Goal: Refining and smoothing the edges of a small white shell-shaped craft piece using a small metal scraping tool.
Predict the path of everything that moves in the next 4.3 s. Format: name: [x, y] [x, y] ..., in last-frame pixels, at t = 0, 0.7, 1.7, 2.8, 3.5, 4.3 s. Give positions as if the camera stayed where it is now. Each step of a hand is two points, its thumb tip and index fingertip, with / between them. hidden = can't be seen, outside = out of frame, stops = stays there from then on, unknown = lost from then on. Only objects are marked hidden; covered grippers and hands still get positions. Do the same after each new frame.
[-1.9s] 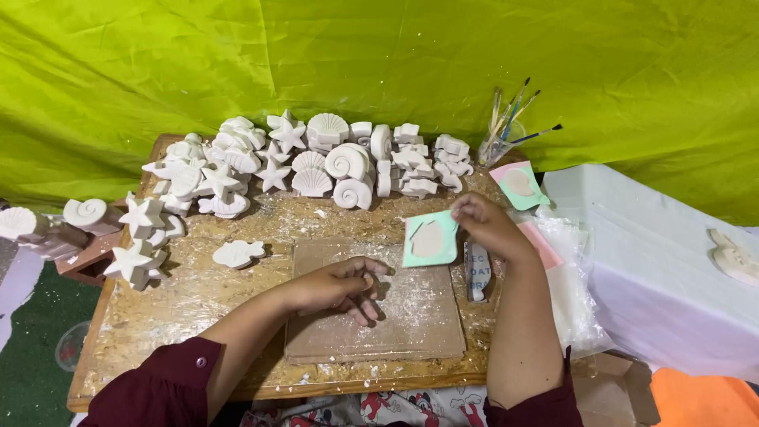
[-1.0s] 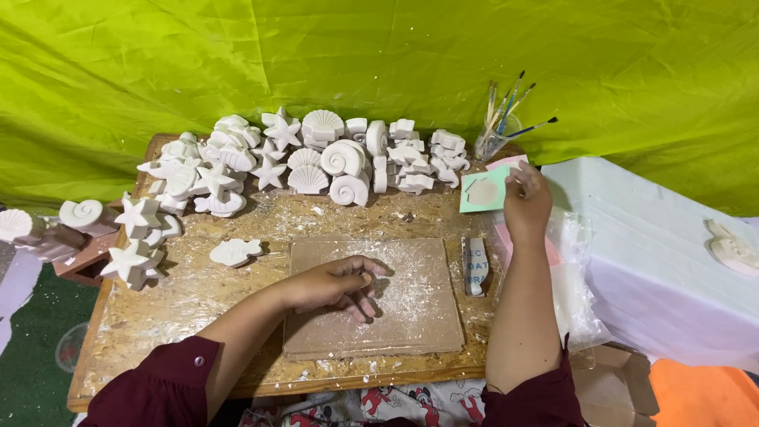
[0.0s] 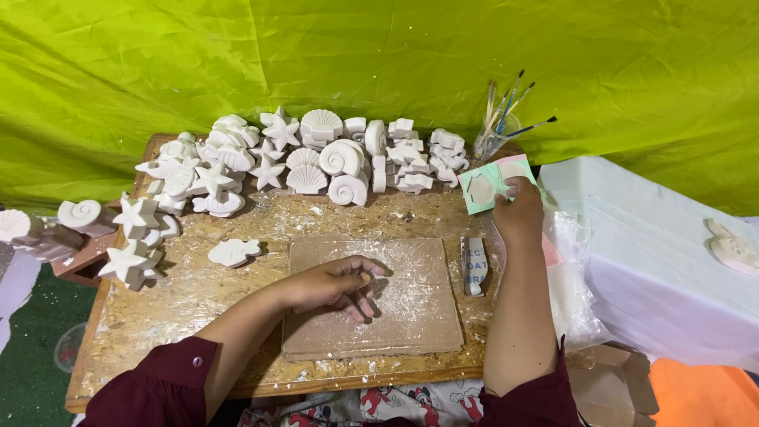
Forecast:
green and pink silicone mold: [516, 173] [515, 176] [539, 179] [385, 258] [367, 235] [366, 239]
pink silicone mold: [549, 250] [549, 250] [549, 250] [549, 250] [515, 244] [489, 173]
white spiral shell plaster piece: [512, 172] [513, 176] [537, 179] [383, 258] [364, 236] [365, 239]
left hand: [366, 279]/[383, 275] [367, 279]/[384, 276] [367, 277]/[384, 274] [356, 249]/[372, 238] [335, 229]/[354, 221] [335, 229]/[349, 227]
right hand: [500, 197]/[507, 185] [516, 188]/[544, 179] [573, 190]/[599, 180] [418, 223]/[413, 198] [517, 233]/[514, 220] [510, 178]/[509, 175]

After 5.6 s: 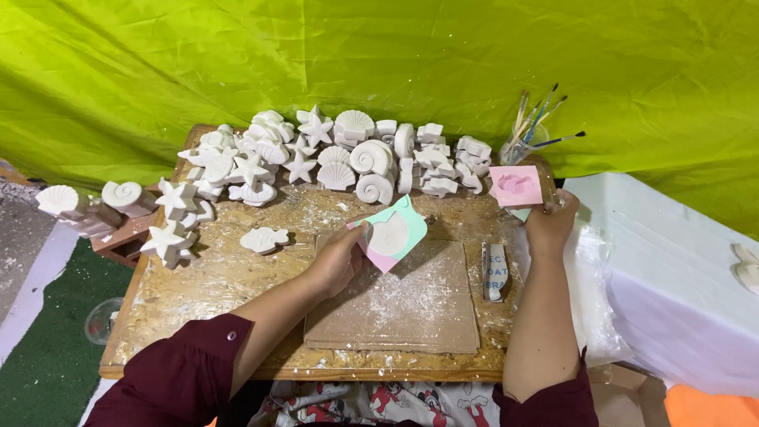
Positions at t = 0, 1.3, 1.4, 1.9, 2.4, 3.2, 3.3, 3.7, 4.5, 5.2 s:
green and pink silicone mold: [391, 235] [407, 256] [409, 258] [392, 236] [393, 240] [392, 240] [392, 239] [391, 239] [407, 228] [410, 230]
left hand: [361, 226]/[370, 219] [374, 258]/[404, 262] [381, 264]/[405, 265] [365, 231]/[370, 229] [365, 227]/[366, 226] [363, 228]/[365, 225] [362, 228]/[364, 227] [363, 227]/[366, 225] [360, 225]/[363, 226] [382, 246]/[379, 214]
right hand: [535, 203]/[554, 190] [431, 247]/[424, 239] [431, 249]/[427, 243] [426, 233]/[427, 224] [419, 230]/[428, 233] [418, 228]/[429, 228] [419, 226]/[429, 228] [419, 223]/[429, 223] [430, 215]/[426, 218] [433, 216]/[426, 214]

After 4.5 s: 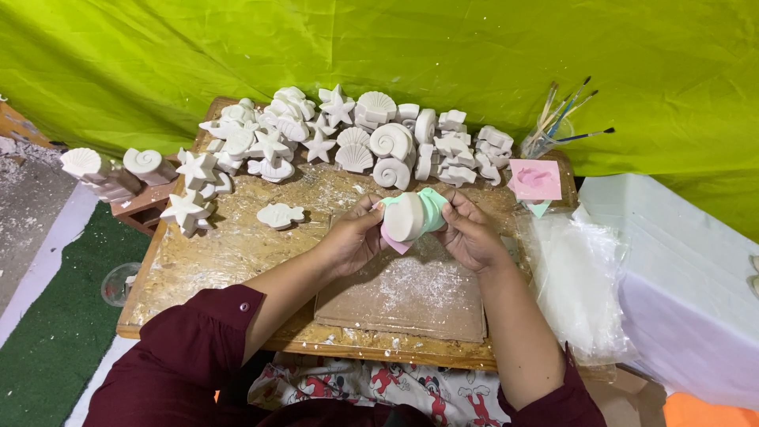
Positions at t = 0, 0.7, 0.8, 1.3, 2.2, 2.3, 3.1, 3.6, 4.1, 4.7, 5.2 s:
green and pink silicone mold: [425, 215] [427, 217] [430, 218] [434, 219] [431, 229] [432, 231] [458, 218] [441, 214] [439, 217] [445, 210] [444, 209]
white spiral shell plaster piece: [404, 218] [397, 213] [398, 215] [399, 214] [400, 237] [401, 240] [403, 249] [401, 246] [400, 242] stops
left hand: [378, 208]/[381, 209] [399, 230]/[397, 198] [398, 228]/[401, 201] [395, 224]/[402, 201] [404, 234]/[411, 219] [403, 239]/[410, 223] [405, 241]/[426, 233] [400, 234]/[413, 225] [397, 233]/[409, 225] [397, 234]/[411, 217] [397, 233]/[416, 217]
right hand: [449, 203]/[444, 206] [453, 204]/[445, 202] [457, 205]/[447, 202] [460, 203]/[449, 199] [453, 205]/[448, 206] [452, 206]/[448, 208] [475, 189]/[467, 197] [463, 208]/[450, 195] [443, 230]/[449, 209] [455, 200]/[467, 193] [443, 214]/[467, 188]

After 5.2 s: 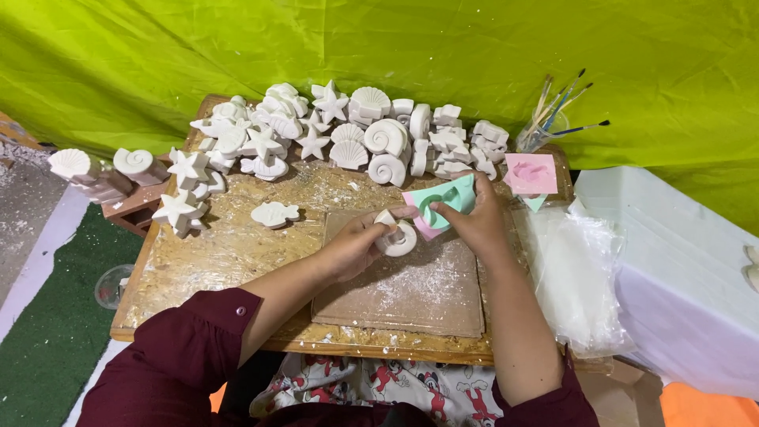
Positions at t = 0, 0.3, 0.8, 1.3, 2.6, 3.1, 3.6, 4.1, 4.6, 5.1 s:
green and pink silicone mold: [440, 205] [439, 205] [522, 154] [537, 169] [527, 167] [534, 174] stops
white spiral shell plaster piece: [397, 236] [394, 233] [391, 227] [391, 227] [390, 229] [382, 220] [381, 223] [378, 227] [366, 223] [365, 230]
brown sandpaper strip with printed back: hidden hidden [504, 259] [504, 259] [504, 259] [504, 259] [507, 258] [537, 266] [497, 259] [507, 254]
small gray scraping tool: hidden hidden hidden hidden hidden hidden hidden [488, 262] [488, 262] [520, 262]
left hand: [393, 231]/[412, 213] [392, 224]/[411, 207] [381, 212]/[403, 205] [376, 201]/[403, 210] [377, 201]/[404, 207] [369, 196]/[382, 214] [371, 199]/[383, 206] [367, 197]/[383, 206] [362, 187]/[376, 202] [369, 197]/[386, 209]
right hand: [439, 210]/[463, 184] [434, 205]/[450, 182] [541, 169]/[549, 153] [572, 177]/[562, 163] [547, 199]/[539, 190] [546, 199]/[546, 182] [505, 282]/[525, 263] [545, 294]/[552, 280] [508, 287]/[500, 274] [510, 282]/[518, 276]

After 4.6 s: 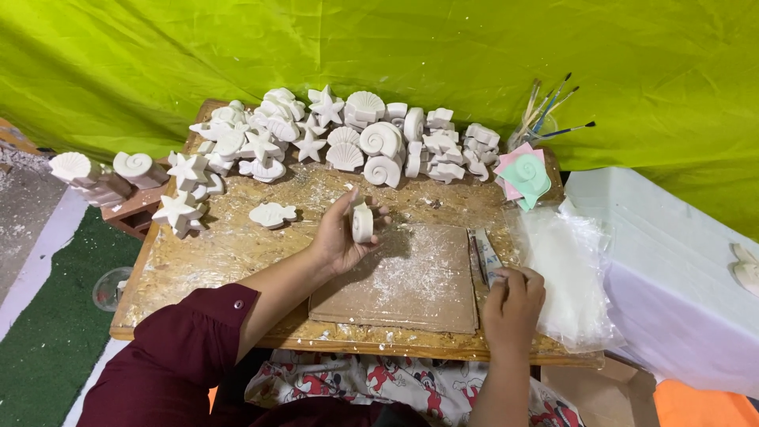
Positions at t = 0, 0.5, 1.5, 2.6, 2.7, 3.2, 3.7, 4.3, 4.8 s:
white spiral shell plaster piece: [362, 223] [361, 230] [357, 230] [365, 231] [367, 231] [371, 234] [375, 240] [377, 245] [383, 240]
brown sandpaper strip with printed back: [490, 257] [499, 252] [516, 263] [498, 258] [502, 258] [486, 268] [507, 265] [497, 263] [505, 272]
small gray scraping tool: [477, 257] [511, 259] [509, 255] hidden hidden [495, 263] [508, 266] [488, 266] [501, 270]
left hand: [358, 188]/[371, 202] [364, 197]/[382, 209] [362, 197]/[376, 216] [356, 194]/[378, 221] [352, 194]/[376, 220] [364, 196]/[391, 220] [371, 203]/[405, 223] [377, 211]/[406, 229] [372, 217]/[405, 222]
right hand: [501, 284]/[493, 272] [503, 280]/[511, 273] [512, 279]/[525, 264] [503, 280]/[514, 264] [506, 280]/[517, 262] [488, 278]/[496, 270] [506, 278]/[514, 278] [498, 279]/[497, 278] [512, 284]/[517, 291]

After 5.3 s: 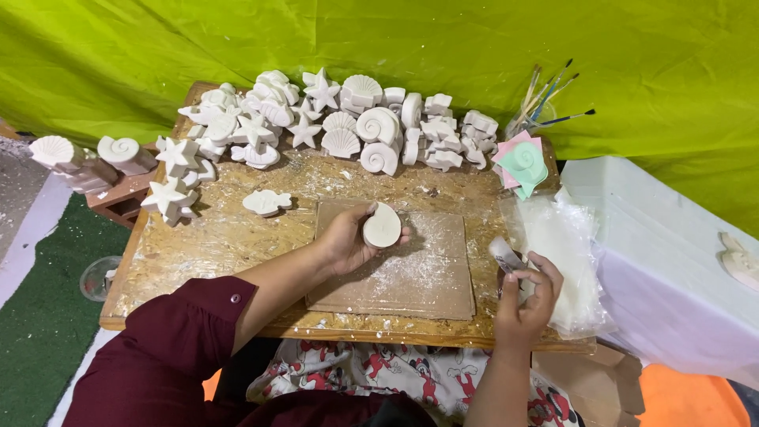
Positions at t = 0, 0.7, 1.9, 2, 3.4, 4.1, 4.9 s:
white spiral shell plaster piece: [382, 227] [394, 242] [393, 252] [392, 252] [390, 253] stops
small gray scraping tool: [508, 259] [476, 269] [412, 280] [411, 279] [425, 270] [400, 284] [418, 274]
left hand: [374, 206]/[394, 211] [390, 219]/[414, 231] [397, 229]/[418, 247] [396, 231]/[417, 246] [395, 230]/[420, 248] [395, 231]/[415, 246] [397, 235]/[420, 252]
right hand: [511, 275]/[515, 277] [474, 286]/[484, 270] [408, 294]/[407, 278] [405, 292]/[407, 278] [417, 287]/[422, 269] [403, 296]/[395, 282] [413, 287]/[418, 274]

